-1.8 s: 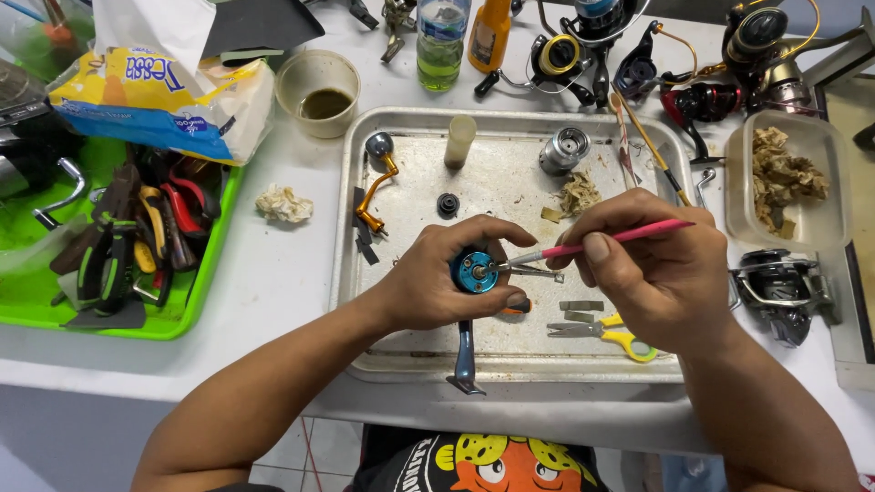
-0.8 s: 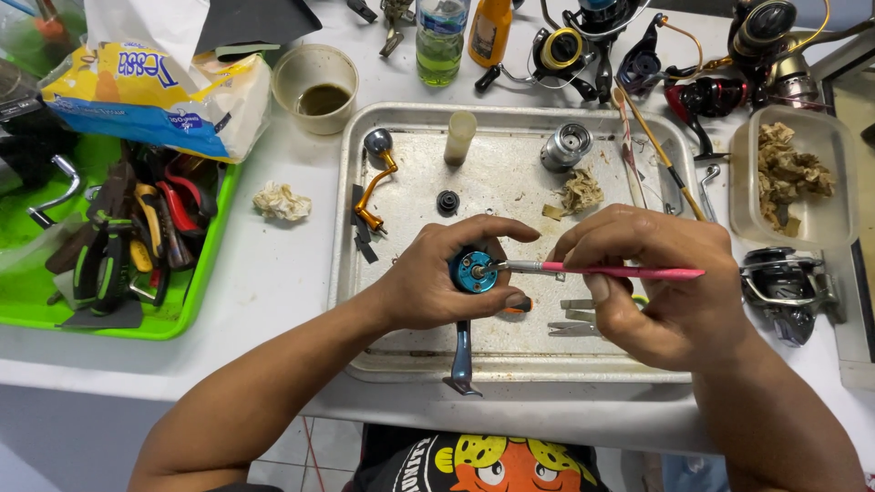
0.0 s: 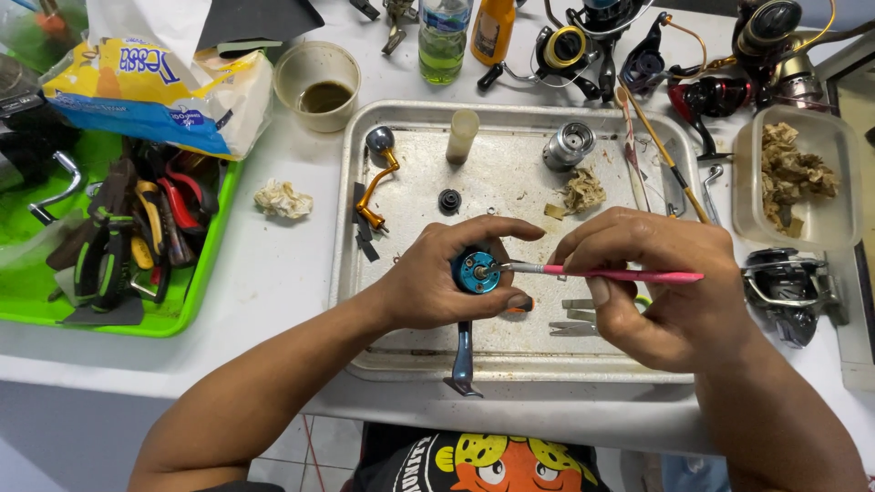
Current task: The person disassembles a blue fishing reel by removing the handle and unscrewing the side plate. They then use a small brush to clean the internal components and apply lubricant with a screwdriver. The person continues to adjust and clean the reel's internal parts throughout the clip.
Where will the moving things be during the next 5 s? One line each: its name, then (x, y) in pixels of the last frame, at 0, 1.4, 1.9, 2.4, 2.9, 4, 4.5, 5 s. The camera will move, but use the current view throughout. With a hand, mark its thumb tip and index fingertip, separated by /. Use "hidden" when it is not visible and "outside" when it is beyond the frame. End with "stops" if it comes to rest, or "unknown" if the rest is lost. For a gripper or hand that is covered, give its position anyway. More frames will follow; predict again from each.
blue fishing reel body: (477, 273) (481, 276) (479, 275) (479, 274) (486, 298) (485, 303) stops
small pink-handled brush: (596, 272) (577, 276) (583, 274) (588, 278) (599, 261) (589, 283) stops
left hand: (524, 305)/(540, 239) (520, 301)/(539, 233) (521, 301)/(540, 235) (520, 301)/(539, 235) (524, 326)/(522, 281) (521, 330)/(531, 281) stops
right hand: (593, 272)/(572, 269) (566, 274)/(556, 268) (574, 272)/(562, 267) (579, 275)/(566, 268) (592, 263)/(572, 254) (583, 288)/(559, 284) stops

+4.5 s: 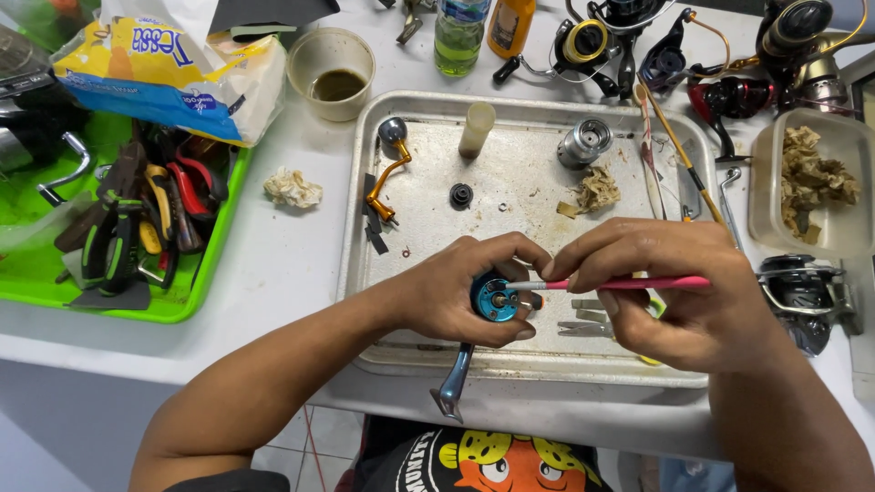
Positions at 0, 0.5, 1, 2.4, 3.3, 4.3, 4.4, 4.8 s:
small pink-handled brush: (603, 284) (604, 284) (610, 278) (608, 280) (679, 262) (618, 274) stops
left hand: (528, 333)/(548, 277) (531, 334)/(549, 277) (530, 337)/(553, 275) (530, 338)/(556, 271) (530, 331)/(565, 264) (530, 323)/(566, 255) stops
right hand: (608, 287)/(575, 290) (602, 286)/(576, 283) (604, 287)/(577, 279) (598, 288)/(572, 282) (658, 271)/(643, 250) (613, 273)/(587, 269) (613, 269)/(587, 267) (607, 274)/(587, 269)

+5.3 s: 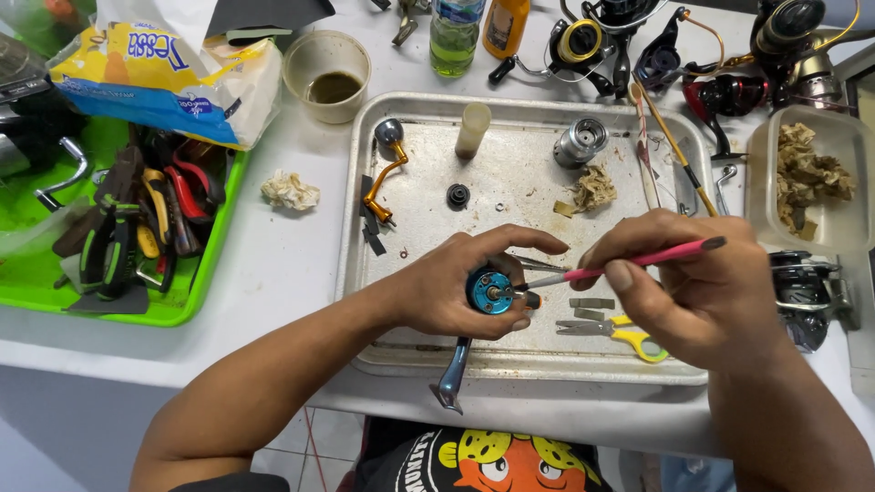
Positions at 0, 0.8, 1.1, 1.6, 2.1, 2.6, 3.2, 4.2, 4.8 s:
small pink-handled brush: (618, 265) (685, 254) (680, 253) (681, 254) (678, 259) (601, 246) (600, 255) (611, 284) (609, 285)
left hand: (525, 322)/(563, 252) (523, 304)/(556, 240) (522, 303)/(557, 239) (524, 305)/(558, 241) (527, 315)/(556, 237) stops
right hand: (615, 265)/(591, 260) (672, 256)/(661, 250) (664, 254)/(656, 250) (672, 254)/(662, 252) (683, 247)/(663, 257) (613, 226)/(596, 240) (612, 243)/(594, 247) (615, 289)/(596, 279) (620, 291)/(600, 282)

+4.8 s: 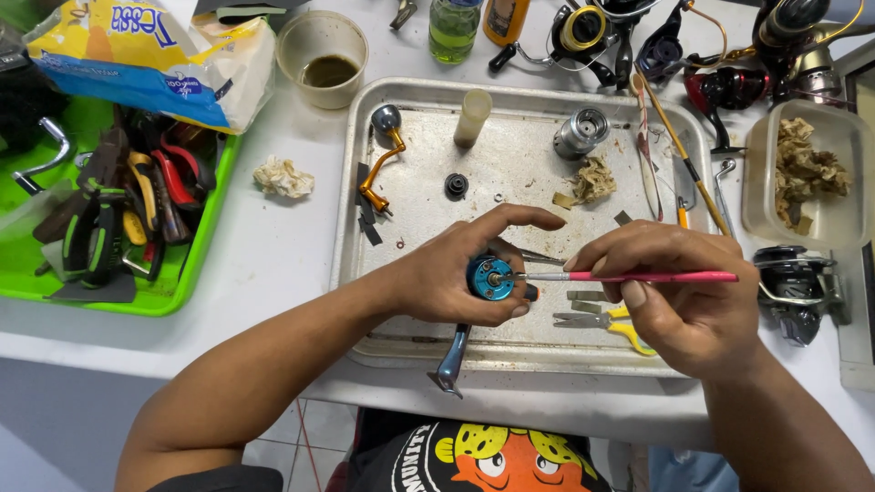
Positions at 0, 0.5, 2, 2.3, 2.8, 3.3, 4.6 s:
blue fishing reel body: (492, 280) (491, 279) (503, 290) (465, 245) (462, 240) (485, 263) (494, 275)
small pink-handled brush: (618, 276) (627, 288) (547, 218) (513, 179) (532, 200) stops
black and orange screwdriver: (530, 291) (530, 291) (530, 291) (530, 291) (516, 305) (610, 263) (618, 275)
left hand: (524, 310)/(557, 227) (526, 308)/(557, 226) (537, 305)/(585, 226) (509, 260)/(530, 151) (497, 247)/(513, 132) (511, 278)/(545, 169) (516, 288)/(553, 176)
right hand: (624, 283)/(603, 273) (630, 294)/(606, 283) (562, 256)/(594, 240) (583, 257)/(552, 256) (535, 316)/(537, 290) (621, 273)/(630, 234) (627, 284)/(637, 255)

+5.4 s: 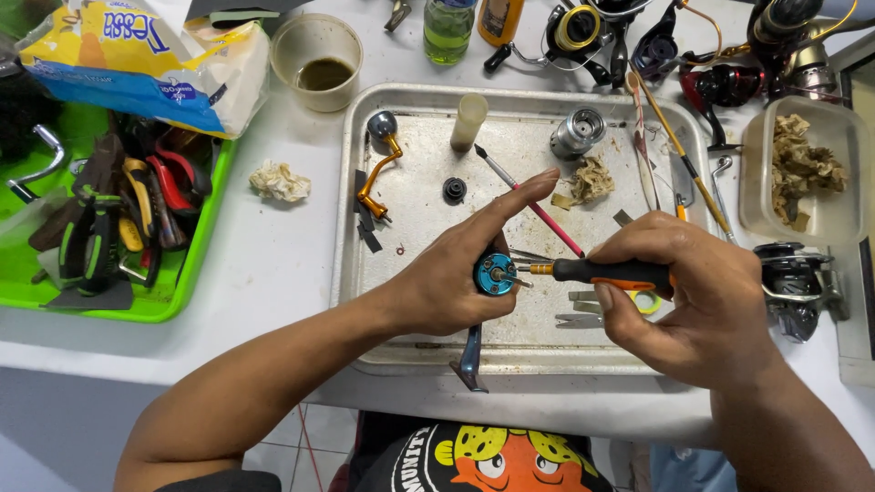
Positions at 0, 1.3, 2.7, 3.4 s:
black and orange screwdriver: (591, 272) (590, 279) (591, 277) (600, 291)
right hand: (595, 281)/(601, 256) (580, 295)/(581, 262) (582, 295)/(582, 262) (588, 308)/(589, 274)

